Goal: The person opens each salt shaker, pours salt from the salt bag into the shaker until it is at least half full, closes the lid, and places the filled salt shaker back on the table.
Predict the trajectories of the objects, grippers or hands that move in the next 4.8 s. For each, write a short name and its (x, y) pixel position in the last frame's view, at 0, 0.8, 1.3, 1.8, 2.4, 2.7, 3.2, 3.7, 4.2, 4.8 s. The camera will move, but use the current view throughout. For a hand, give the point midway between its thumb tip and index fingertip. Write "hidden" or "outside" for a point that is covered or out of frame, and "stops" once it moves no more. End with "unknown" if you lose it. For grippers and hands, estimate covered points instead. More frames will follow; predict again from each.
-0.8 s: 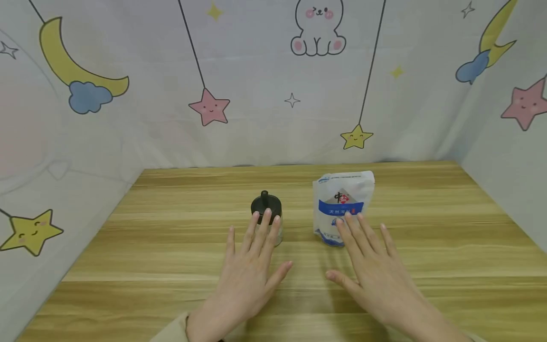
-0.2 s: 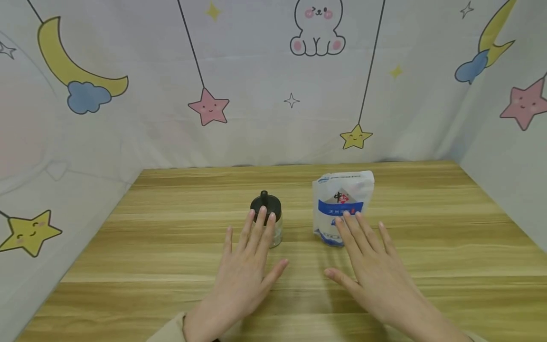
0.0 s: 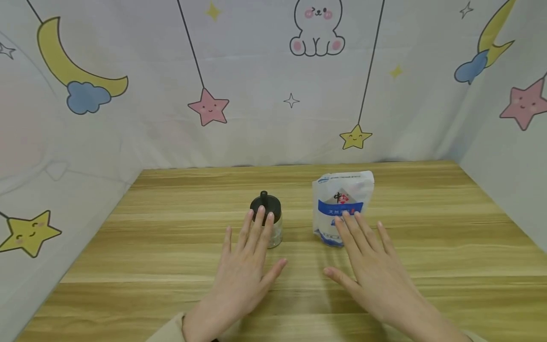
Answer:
right hand: (324, 241) (319, 236) (315, 233) (310, 233) (308, 229) (306, 228) (301, 227) (296, 224) (291, 220) (288, 217)

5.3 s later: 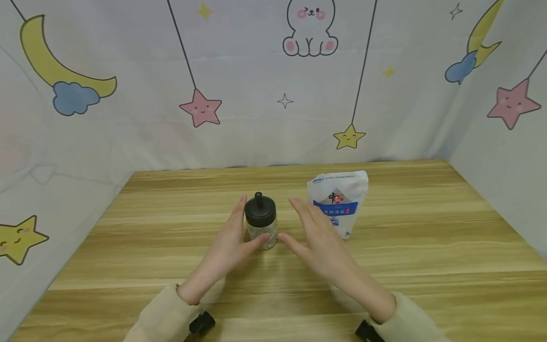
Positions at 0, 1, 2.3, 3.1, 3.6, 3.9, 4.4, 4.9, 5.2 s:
left hand: (252, 214) (257, 215) (260, 218) stops
right hand: (279, 215) (270, 212) (258, 209) (253, 206) stops

